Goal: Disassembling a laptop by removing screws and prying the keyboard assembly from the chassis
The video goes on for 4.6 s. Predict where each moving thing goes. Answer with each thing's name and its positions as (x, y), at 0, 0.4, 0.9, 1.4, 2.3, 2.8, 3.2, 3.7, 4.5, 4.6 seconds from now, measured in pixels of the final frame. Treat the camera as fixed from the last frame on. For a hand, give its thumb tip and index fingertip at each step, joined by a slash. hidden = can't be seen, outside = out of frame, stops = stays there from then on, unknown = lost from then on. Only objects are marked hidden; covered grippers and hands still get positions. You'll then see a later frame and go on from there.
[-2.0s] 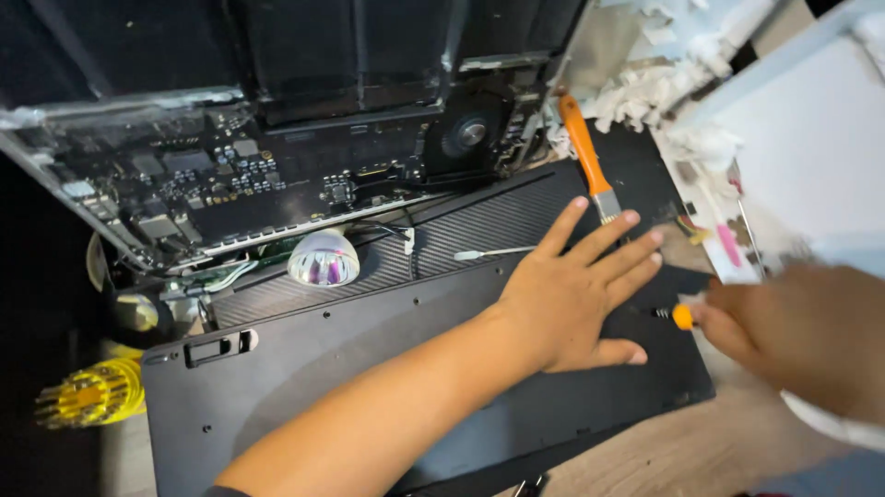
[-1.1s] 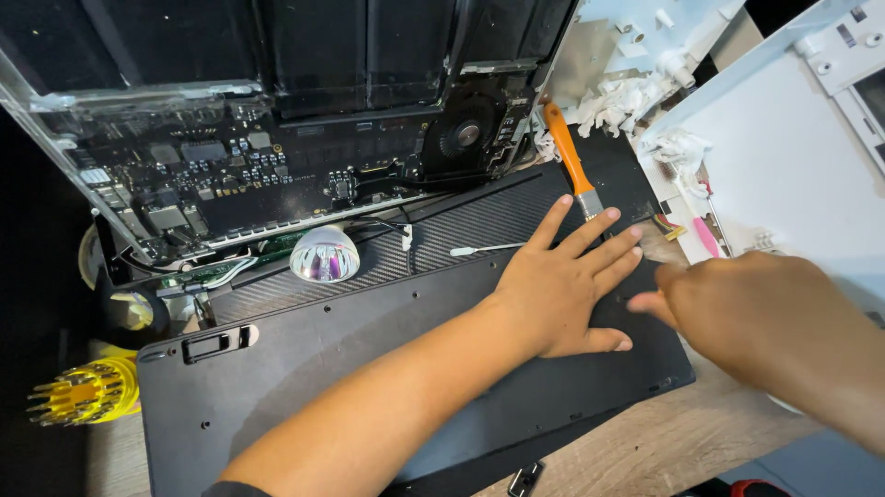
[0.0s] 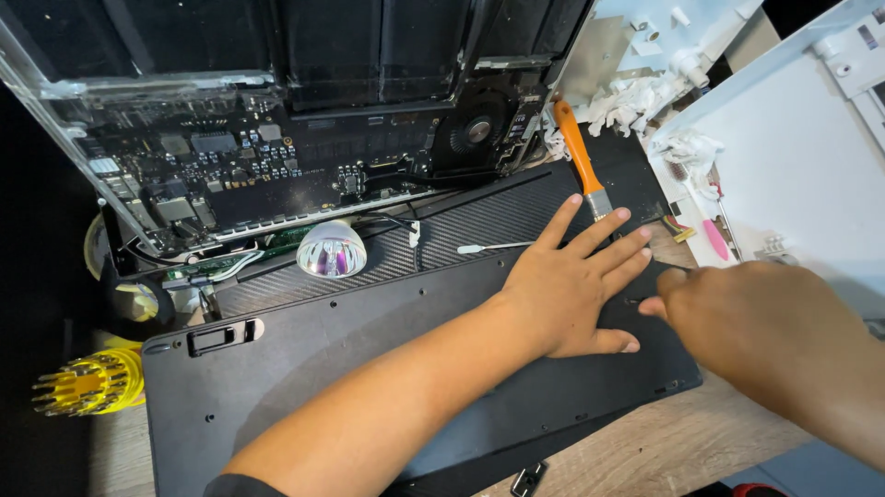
orange and black screwdriver: hidden hidden hidden (650, 303) (687, 294) (642, 278) (605, 218) (648, 226) (685, 299) (683, 300)
right hand: (655, 322)/(690, 294) (659, 325)/(700, 316) (676, 324)/(677, 317) (667, 327)/(665, 267) (688, 310)/(737, 266) (679, 297)/(703, 295) (611, 279)/(610, 274) (644, 268)/(680, 167) (654, 316)/(733, 290) (664, 316)/(730, 295)

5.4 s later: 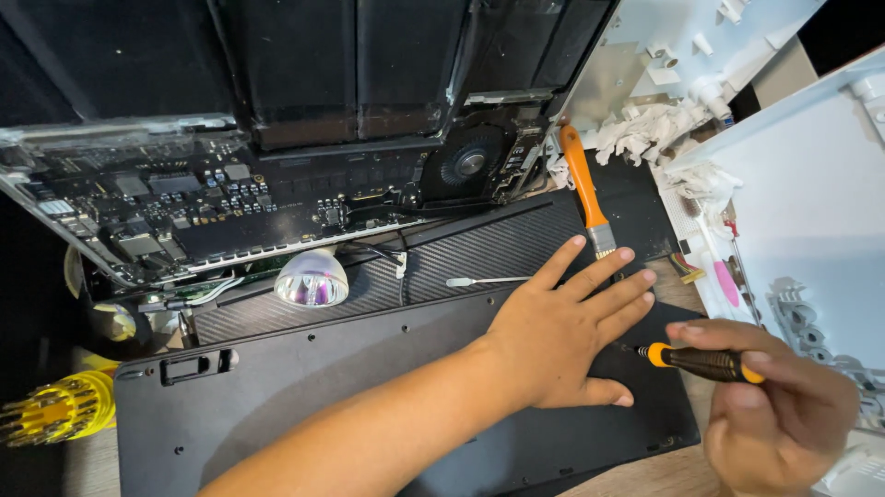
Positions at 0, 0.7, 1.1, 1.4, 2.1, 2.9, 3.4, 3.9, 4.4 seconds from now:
orange and black screwdriver: (691, 360) (698, 354) (690, 358) (687, 356) (704, 347) (700, 328) (805, 342) (749, 360) (737, 368)
left hand: (632, 404)/(652, 298) (634, 383)/(653, 296) (636, 384)/(654, 297) (638, 385)/(655, 297) (637, 387)/(656, 298) (628, 335)/(582, 289) (625, 333)/(615, 289) (623, 403)/(627, 347) (626, 404)/(619, 356)
right hand: (751, 380)/(750, 348) (748, 369)/(757, 338) (744, 384)/(737, 351) (732, 372)/(728, 345) (703, 355)/(714, 321) (657, 334)/(674, 277) (808, 343)/(800, 300) (765, 370)/(769, 336) (733, 384)/(772, 351)

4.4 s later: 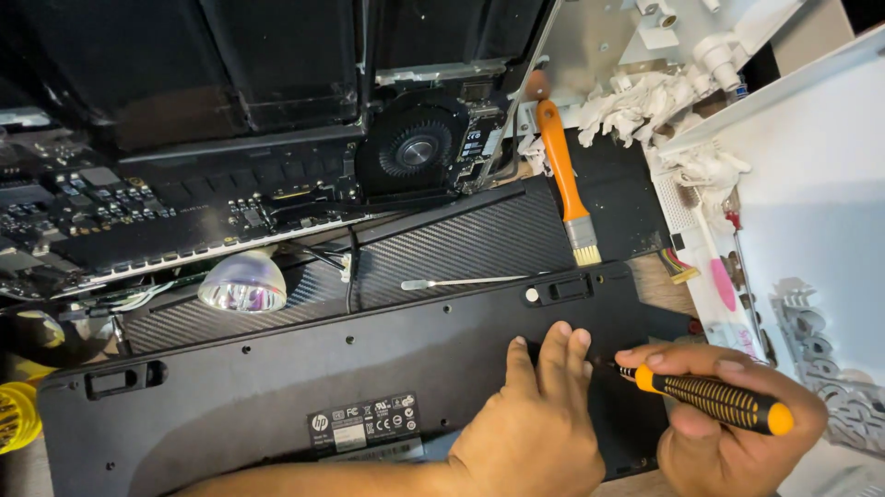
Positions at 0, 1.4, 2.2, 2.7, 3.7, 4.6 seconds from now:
black and silver HP keyboard: (359, 409) (359, 409) (359, 409) (359, 409) (393, 391) (390, 396)
orange and black screwdriver: (698, 393) (683, 384) (684, 382) (687, 369) (662, 308) hidden
left hand: (586, 414)/(585, 360) (570, 390)/(580, 358) (570, 385)/(578, 353) (574, 393)/(579, 356) (206, 431)/(154, 369) (362, 392)/(303, 343)
right hand: (689, 414)/(742, 374) (719, 427)/(769, 408) (681, 401)/(783, 396) (693, 383)/(776, 353) (630, 342)/(647, 294) (399, 339)/(402, 301)

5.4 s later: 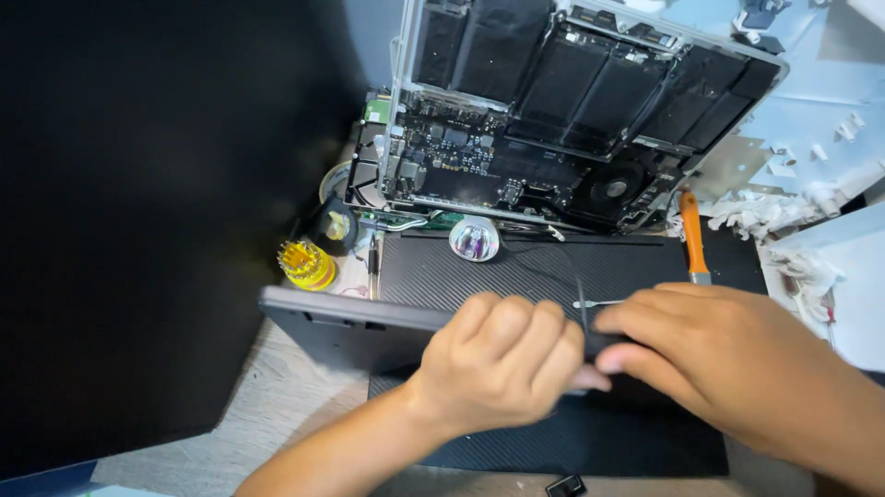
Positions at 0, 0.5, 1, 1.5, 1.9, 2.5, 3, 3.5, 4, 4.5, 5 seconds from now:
black and silver HP keyboard: (519, 356) (525, 336) (525, 345) (517, 339) (520, 339) (565, 321) (535, 363) (492, 385) (490, 381) (494, 380) (505, 364)
left hand: (611, 383)/(564, 333) (567, 330)/(563, 325) (564, 338)/(563, 336) (552, 338)/(558, 334) (577, 371)/(558, 337) (595, 335)/(560, 300) (581, 389)/(549, 361) (490, 426)/(486, 428) (480, 422)/(479, 427) (465, 429)/(478, 432) (631, 454)/(655, 435)
right hand: (608, 364)/(611, 346) (617, 327)/(591, 323) (607, 324)/(624, 359) (563, 325)/(549, 346) (563, 305)/(629, 332) outside/(871, 238) (882, 431)/outside outside/(790, 449) outside/(787, 434) (842, 456)/(800, 426) (827, 463)/(796, 421)

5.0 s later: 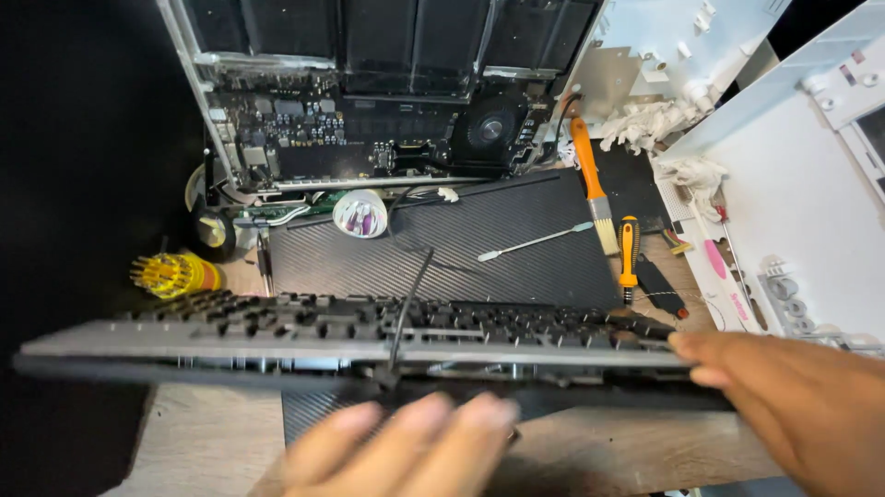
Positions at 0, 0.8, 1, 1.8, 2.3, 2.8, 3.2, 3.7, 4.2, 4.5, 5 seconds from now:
black and silver HP keyboard: (394, 352) (400, 291) (391, 281) (332, 229) (327, 230) (331, 226) stops
orange and black screwdriver: (628, 258) (628, 258) (628, 258) (676, 238) (602, 239) (590, 234) (593, 243) (587, 213) (604, 231) (601, 233) (595, 229)
left hand: (496, 428)/(506, 407) (571, 318)/(570, 270) (572, 292)/(550, 273) (491, 177)/(487, 130) (494, 202)/(479, 142) (497, 200)/(486, 138) (499, 198)/(494, 133) (499, 202)/(496, 138) (498, 200)/(490, 138) (500, 197)/(489, 140) (501, 201)/(479, 149)
right hand: (710, 377)/(679, 343) (743, 300)/(718, 274) (697, 304)/(697, 297) (662, 253)/(713, 223) (599, 259)/(602, 221) (601, 254)/(587, 225) (602, 249)/(578, 219) (601, 249)/(580, 213) (596, 235)/(600, 219) (591, 236)/(596, 221) (596, 244)/(592, 230)

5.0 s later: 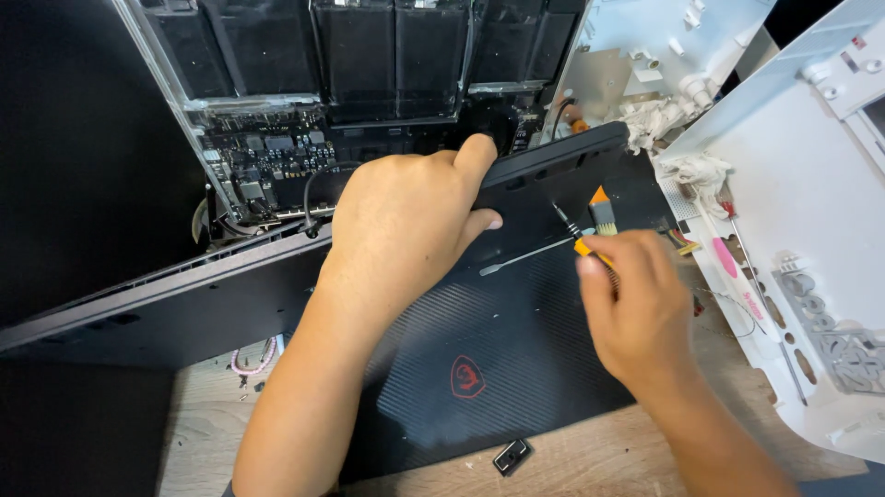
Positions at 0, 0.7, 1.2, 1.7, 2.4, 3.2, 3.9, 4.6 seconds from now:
orange and black screwdriver: (589, 250) (571, 231) (585, 261) (582, 241) (603, 238) (604, 229) (611, 226) (597, 232)
right hand: (594, 261)/(589, 245) (583, 239)/(569, 245) (590, 251)/(571, 233) (594, 236)/(586, 243) (615, 252)/(615, 246) (602, 247)/(594, 240) (595, 235)/(595, 228) (584, 242)/(586, 233)

